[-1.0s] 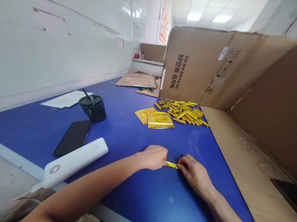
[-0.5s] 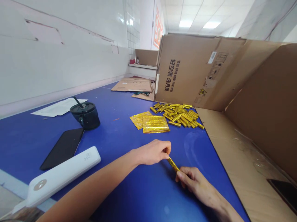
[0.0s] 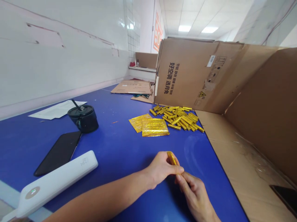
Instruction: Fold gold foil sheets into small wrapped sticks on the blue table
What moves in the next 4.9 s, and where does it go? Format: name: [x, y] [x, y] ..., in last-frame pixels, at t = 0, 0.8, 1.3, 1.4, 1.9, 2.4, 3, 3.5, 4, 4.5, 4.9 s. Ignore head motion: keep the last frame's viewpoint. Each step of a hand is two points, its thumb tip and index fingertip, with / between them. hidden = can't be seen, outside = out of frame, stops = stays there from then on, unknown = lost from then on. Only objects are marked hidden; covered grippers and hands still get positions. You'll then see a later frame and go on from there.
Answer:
folded gold foil strip: [174, 163] [176, 165] [177, 169] [177, 170] [175, 165] [177, 165] [175, 166] stops
left hand: [186, 170]/[179, 167] [181, 160]/[176, 161] [184, 166]/[176, 168] [183, 164]/[175, 168] [174, 156]/[171, 159] [179, 166]/[178, 159] [177, 159]/[175, 167] [173, 158]/[171, 160] [176, 167]/[174, 169] [174, 162]/[171, 165] [172, 157]/[170, 163]
right hand: [177, 176]/[180, 189] [180, 175]/[183, 189] [177, 175]/[178, 187] [177, 176]/[178, 189] [178, 174]/[176, 175] [177, 171]/[175, 181] [177, 171]/[176, 183] [180, 173]/[177, 175] [177, 173]/[176, 181] [178, 174]/[181, 186] [178, 175]/[181, 187]

